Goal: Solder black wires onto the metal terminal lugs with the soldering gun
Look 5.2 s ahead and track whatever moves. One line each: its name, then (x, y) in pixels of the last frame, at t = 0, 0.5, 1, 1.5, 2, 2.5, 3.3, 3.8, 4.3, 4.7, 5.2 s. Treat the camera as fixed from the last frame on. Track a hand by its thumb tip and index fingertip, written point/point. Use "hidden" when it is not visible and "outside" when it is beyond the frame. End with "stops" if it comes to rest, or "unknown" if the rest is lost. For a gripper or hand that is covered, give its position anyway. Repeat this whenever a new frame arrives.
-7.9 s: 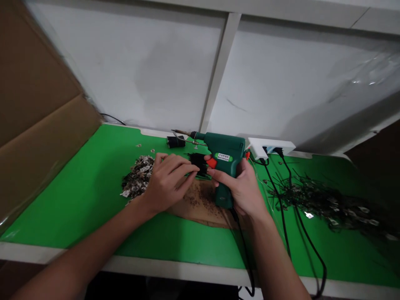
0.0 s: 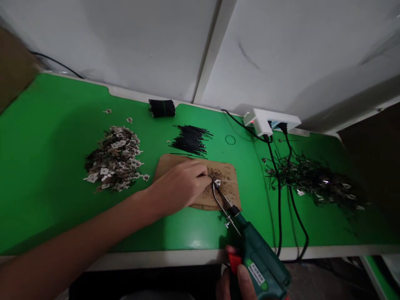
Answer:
green soldering gun: hidden hidden (376, 298) (346, 253) outside hidden (361, 134) (348, 136) (348, 135) (338, 138) (338, 139)
left hand: (208, 183)/(204, 185) (209, 182)/(205, 185) (209, 182)/(206, 186) (212, 183)/(210, 185) (291, 178)/(289, 176) (186, 149)/(187, 149) (185, 149)/(185, 153) (184, 148)/(180, 153) (180, 148)/(178, 151) (178, 149)/(173, 155) (177, 152)/(174, 156)

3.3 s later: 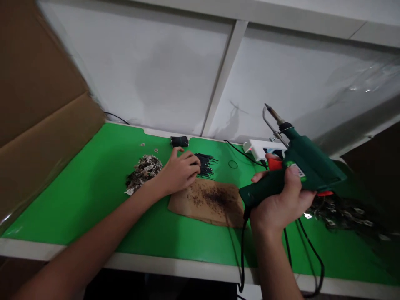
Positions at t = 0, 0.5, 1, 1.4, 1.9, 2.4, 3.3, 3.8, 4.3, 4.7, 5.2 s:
green soldering gun: (300, 163) (295, 163) (296, 163) (292, 164) (294, 165) (286, 168) (281, 165) (282, 166) (278, 164) (269, 162) (268, 162)
left hand: (195, 172)/(195, 175) (194, 171)/(192, 175) (191, 171)/(190, 174) (190, 172)/(186, 177) (189, 174)/(187, 178) (208, 197)/(206, 196) (206, 193)/(202, 195) (207, 197)/(204, 200) (177, 173)/(177, 174) (161, 187)/(161, 191) (168, 186)/(165, 191)
right hand: (293, 166)/(294, 167) (290, 164)/(289, 164) (289, 163)/(288, 164) (287, 162)/(286, 164) (291, 164)/(285, 165) (287, 163)/(280, 166) (281, 163)/(274, 165) (282, 164)/(275, 165) (279, 163)/(272, 164) (270, 165)/(263, 160) (270, 162)/(265, 160)

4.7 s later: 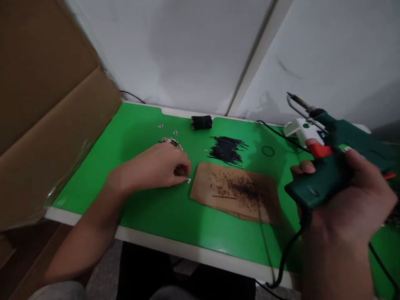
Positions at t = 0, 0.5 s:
left hand: (183, 173)/(184, 178) (192, 174)/(188, 179)

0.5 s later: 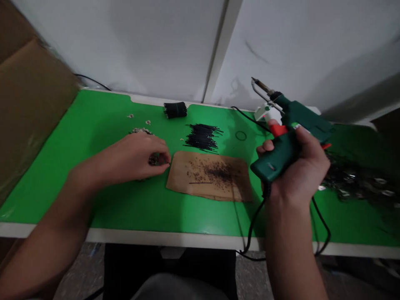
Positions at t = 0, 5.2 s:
left hand: (167, 163)/(164, 168) (205, 178)/(202, 179)

